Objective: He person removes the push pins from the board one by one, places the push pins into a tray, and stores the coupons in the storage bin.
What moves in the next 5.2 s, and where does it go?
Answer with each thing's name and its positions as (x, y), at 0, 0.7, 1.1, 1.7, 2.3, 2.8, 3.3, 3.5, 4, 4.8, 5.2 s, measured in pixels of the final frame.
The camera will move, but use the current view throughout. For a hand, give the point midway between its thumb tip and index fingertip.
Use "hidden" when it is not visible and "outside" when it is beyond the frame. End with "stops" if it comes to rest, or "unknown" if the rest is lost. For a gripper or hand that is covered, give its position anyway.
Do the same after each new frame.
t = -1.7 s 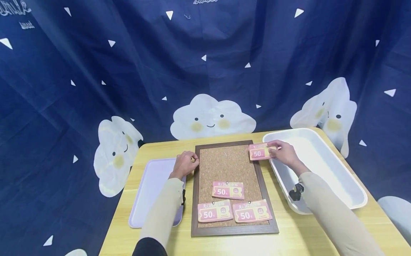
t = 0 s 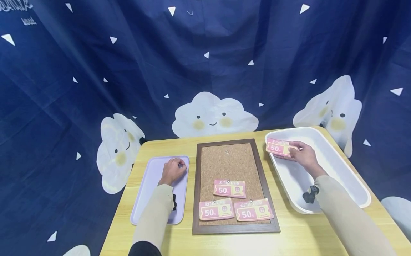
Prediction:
pink and yellow coupon: (281, 149) (286, 154) (285, 156) stops
left hand: (183, 166) (181, 168) (181, 170) (182, 170) (187, 163) (195, 160) (200, 160) (202, 161) (205, 164) (209, 168) (212, 170)
right hand: (291, 147) (296, 150) (295, 155) (296, 155) (295, 149) (290, 146) (283, 144) (281, 144) (274, 144) (264, 149) (258, 153)

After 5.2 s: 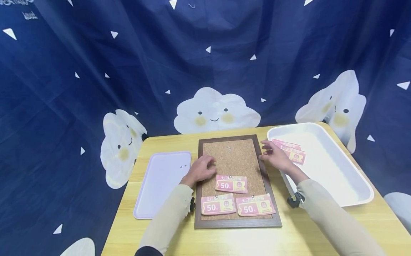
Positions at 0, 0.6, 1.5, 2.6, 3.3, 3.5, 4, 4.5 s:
left hand: (214, 166) (219, 169) (228, 177) (230, 177) (230, 176) (230, 176) (230, 176) (228, 173)
right hand: (261, 149) (255, 155) (246, 170) (239, 182) (240, 185) (240, 184) stops

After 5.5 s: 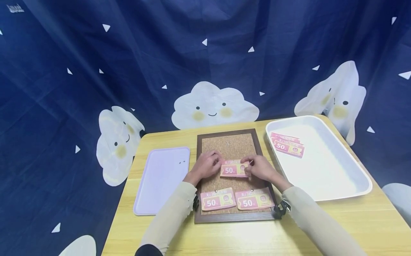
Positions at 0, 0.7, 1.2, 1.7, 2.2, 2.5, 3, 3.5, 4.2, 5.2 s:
pink and yellow coupon: (235, 169) (241, 159) (247, 155) (254, 151) (265, 147) (269, 146) (276, 143) (282, 140) (291, 139) (292, 147)
left hand: (220, 162) (212, 161) (209, 160) (201, 160) (195, 160) (192, 160) (185, 161) (181, 163) (175, 161) (175, 164)
right hand: (244, 167) (251, 157) (257, 153) (265, 149) (276, 145) (281, 144) (287, 142) (293, 139) (303, 140) (304, 151)

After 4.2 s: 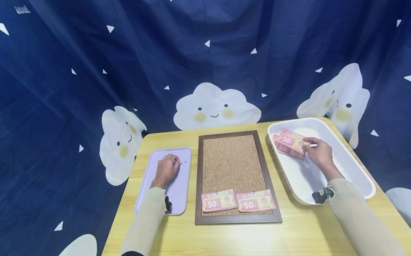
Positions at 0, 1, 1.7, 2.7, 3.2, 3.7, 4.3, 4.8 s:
pink and yellow coupon: (293, 142) (294, 150) stops
left hand: (177, 161) (176, 165) (177, 165) (182, 158) (186, 155) (190, 156) (192, 159) (195, 163)
right hand: (305, 142) (306, 153) (305, 153) (299, 145) (296, 140) (290, 140) (282, 144) (273, 149)

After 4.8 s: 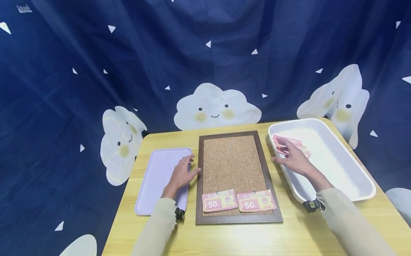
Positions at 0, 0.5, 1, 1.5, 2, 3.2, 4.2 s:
left hand: (196, 163) (199, 166) (203, 170) (205, 172) (207, 176) (216, 186) (217, 193)
right hand: (274, 149) (268, 154) (259, 161) (251, 168) (246, 173) (234, 187) (229, 194)

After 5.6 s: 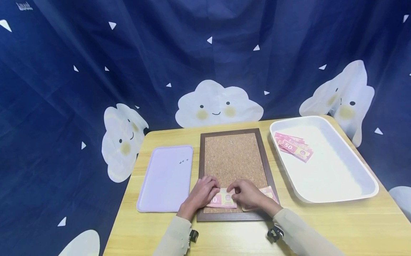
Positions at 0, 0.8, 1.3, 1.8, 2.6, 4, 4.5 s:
pink and yellow coupon: (222, 198) (222, 198) (227, 194) (235, 185) (255, 167) (278, 152) (285, 147)
small metal push pin: hidden hidden hidden (214, 184) (203, 180) hidden hidden
left hand: (218, 190) (218, 190) (217, 186) (211, 185) (201, 181) (183, 170) (179, 168)
right hand: (229, 195) (231, 192) (233, 187) (244, 177) (267, 159) (292, 148) (300, 144)

